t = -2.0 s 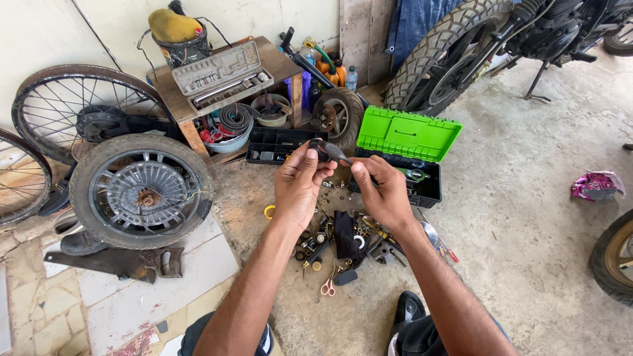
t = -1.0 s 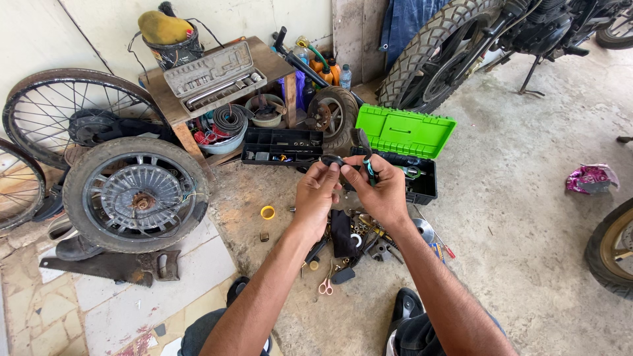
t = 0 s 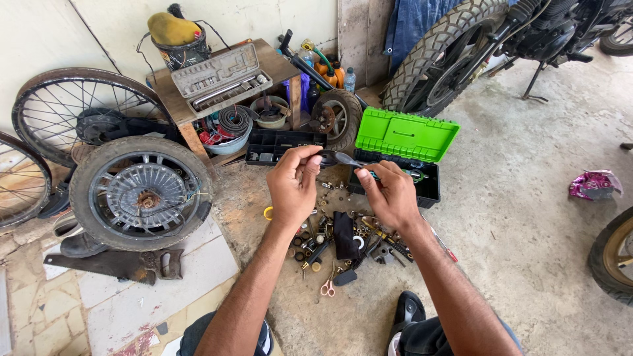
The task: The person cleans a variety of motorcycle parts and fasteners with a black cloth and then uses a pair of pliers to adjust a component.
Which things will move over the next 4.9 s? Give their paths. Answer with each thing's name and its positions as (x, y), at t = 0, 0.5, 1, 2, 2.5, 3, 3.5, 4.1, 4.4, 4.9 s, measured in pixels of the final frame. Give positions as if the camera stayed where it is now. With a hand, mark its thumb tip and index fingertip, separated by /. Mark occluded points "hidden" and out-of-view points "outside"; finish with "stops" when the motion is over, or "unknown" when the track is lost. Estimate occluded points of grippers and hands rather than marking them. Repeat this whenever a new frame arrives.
black rubber ring seal: (325, 157) (306, 142) (299, 166) (296, 215) (301, 203) (309, 198) (314, 191) hidden hidden hidden
small teal-handled brush: (364, 168) (385, 164) (362, 196) (334, 259) stops
black cloth: (344, 235) (344, 235) (344, 235) (339, 224) (344, 236) (357, 194) (344, 211) (334, 205) (331, 214) (327, 201)
left hand: (320, 158)/(319, 150) (296, 144)/(297, 139) (292, 163)/(291, 164) (301, 217)/(293, 208) (308, 207)/(303, 198) (322, 202)/(313, 194) (333, 194)/(324, 183) (341, 182)/(336, 187) (328, 171)/(318, 174) (316, 175)/(303, 181)
right hand: (359, 172)/(364, 173) (390, 171)/(383, 173) (369, 202)/(368, 197) (332, 239)/(345, 231) (352, 234)/(353, 235) (380, 193)/(371, 192) (376, 162)/(371, 160) (369, 184)/(360, 162) (348, 210)/(349, 171) (360, 184)/(364, 167)

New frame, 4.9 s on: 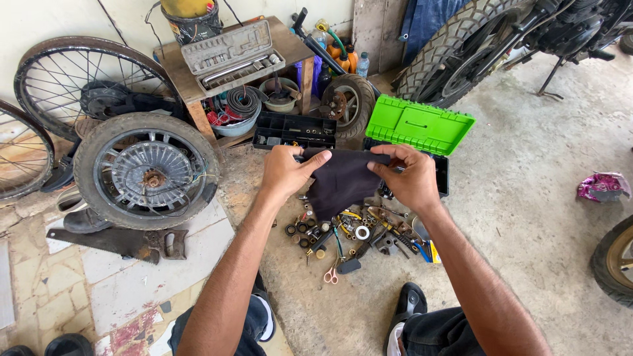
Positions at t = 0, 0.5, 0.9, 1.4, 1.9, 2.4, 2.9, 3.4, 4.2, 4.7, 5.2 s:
black rubber ring seal: hidden (302, 161) hidden hidden hidden hidden hidden hidden (330, 161) (344, 153) (349, 151)
black cloth: (342, 180) (381, 193) (371, 196) (361, 186) (365, 188) (367, 189) (359, 196) (356, 192) (391, 168) (372, 172) (369, 169)
left hand: (329, 157)/(316, 162) (331, 156)/(326, 151) (359, 170)/(343, 164) (324, 146)/(326, 155) (362, 182)/(342, 152) (357, 188)/(348, 181) (347, 187)/(334, 173) (355, 179)/(354, 176) (327, 149)/(325, 149) (357, 153)/(357, 148) (353, 152)/(349, 145)
right hand: (372, 168)/(376, 152) (404, 147)/(406, 147) (398, 148)/(394, 142) (389, 171)/(392, 125) (376, 178)/(376, 152) (387, 171)/(388, 159) (388, 165)/(378, 159) (392, 150)/(394, 146) (393, 156)/(390, 150) (370, 163)/(365, 156) (376, 162)/(357, 164)

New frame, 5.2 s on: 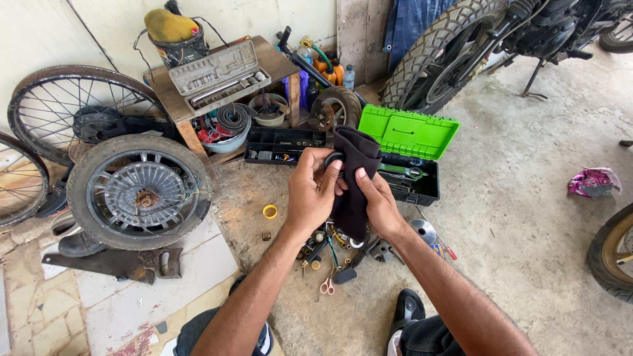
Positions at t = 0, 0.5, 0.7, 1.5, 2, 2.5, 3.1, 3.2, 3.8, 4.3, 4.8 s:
black rubber ring seal: (333, 161) (341, 174) (344, 167) (338, 172) (353, 164) (356, 151) (360, 161) (364, 165) (358, 162) (328, 166) (309, 182)
black cloth: (354, 178) (359, 158) (367, 154) (385, 165) (372, 148) (376, 161) (399, 156) (393, 146) (377, 170) (384, 185) (360, 215)
left hand: (338, 162)/(334, 155) (352, 176)/(351, 163) (352, 169)/(348, 165) (334, 167)/(332, 166) (354, 173)/(353, 168) (352, 160)/(351, 157) (354, 164)/(354, 153) (359, 172)/(362, 154) (358, 171)/(355, 164) (327, 170)/(326, 162) (306, 185)/(307, 180)
right hand: (362, 171)/(343, 173) (360, 164)/(357, 158) (366, 162)/(359, 156) (380, 156)/(380, 149) (369, 160)/(378, 150) (372, 158)/(375, 151) (396, 158)/(401, 147) (388, 158)/(396, 146) (372, 167)/(380, 168) (381, 174)/(384, 171) (348, 206)/(353, 198)

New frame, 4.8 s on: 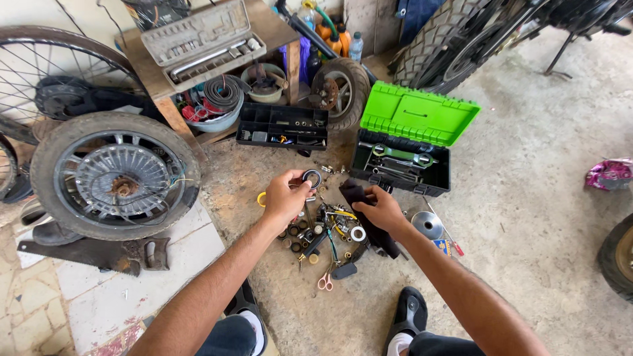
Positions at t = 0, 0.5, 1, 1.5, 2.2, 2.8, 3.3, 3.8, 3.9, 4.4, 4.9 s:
black rubber ring seal: (311, 179) (304, 188) (306, 193) (309, 180) (291, 145) (281, 120) hidden hidden hidden hidden hidden
black cloth: (368, 216) (342, 227) (339, 237) (344, 234) stops
left hand: (308, 183)/(308, 176) (302, 191)/(302, 186) (304, 196)/(305, 192) (305, 181)/(304, 176) (287, 147)/(285, 144) (269, 135)/(268, 131) (273, 135)/(271, 131) (275, 144)/(273, 138) (277, 148)/(274, 141) (289, 161)/(287, 155) (310, 177)/(307, 171)
right hand: (355, 205)/(360, 195) (332, 221)/(344, 209) (329, 212)/(337, 210) (317, 182)/(316, 179) (297, 147)/(297, 146) (281, 117)/(284, 120) (283, 116)/(282, 113) (306, 134)/(307, 128) (309, 138)/(310, 131) (323, 150)/(322, 140) (353, 173)/(352, 161)

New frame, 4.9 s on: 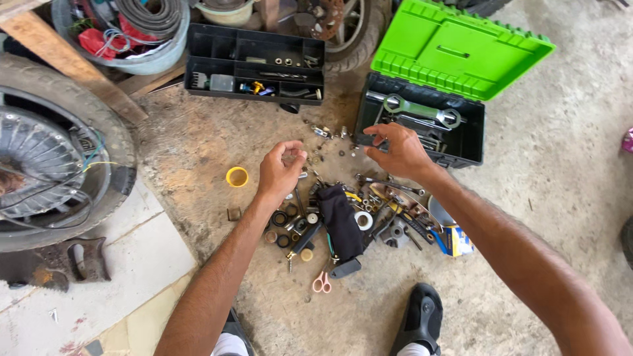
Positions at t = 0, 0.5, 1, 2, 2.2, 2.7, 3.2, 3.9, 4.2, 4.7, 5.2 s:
black cloth: (339, 222) (339, 222) (339, 222) (339, 222) (339, 222) (340, 227) (375, 191) (362, 184) (354, 190) (348, 170) (375, 206)
dark metal ring wrench: (395, 184) (395, 184) (390, 189) (376, 173) (347, 159) (309, 190) (322, 192) hidden hidden hidden (301, 187)
left hand: (304, 153)/(299, 144) (322, 187)/(317, 179) (363, 195)/(359, 186) (359, 174)/(362, 179) (340, 171)/(341, 180) (302, 204)/(302, 198) (334, 189)/(325, 188) (366, 174)/(347, 153) (363, 173)/(345, 166) (321, 135)/(321, 161) (298, 199)/(289, 198)
right hand: (367, 151)/(367, 131) (409, 186)/(411, 174) (414, 201)/(419, 195) (406, 152)/(401, 152) (378, 175)/(375, 173) (341, 233)/(351, 215) (375, 195)/(376, 181) (352, 206)/(360, 150) (346, 195)/(341, 189) (341, 169)/(337, 159) (373, 200)/(369, 195)

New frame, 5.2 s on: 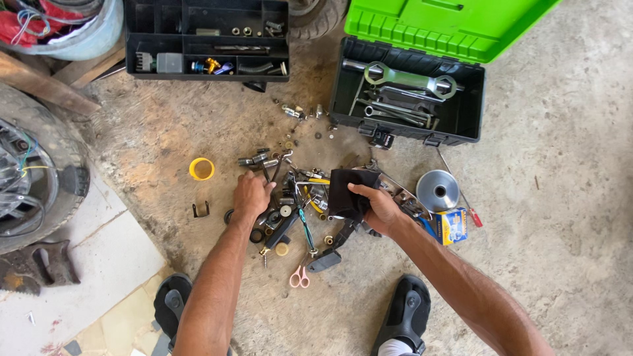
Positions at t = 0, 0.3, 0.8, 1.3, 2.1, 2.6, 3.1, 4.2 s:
black cloth: (351, 194) (360, 199) (467, 263) hidden hidden hidden hidden hidden
dark metal ring wrench: (275, 172) (273, 170) (295, 111) hidden hidden hidden hidden hidden
left hand: (275, 185)/(265, 183) (273, 185)/(267, 188) (290, 134)/(293, 116) unknown
right hand: (352, 185)/(348, 178) (360, 188)/(354, 183) (447, 184)/(422, 164) unknown

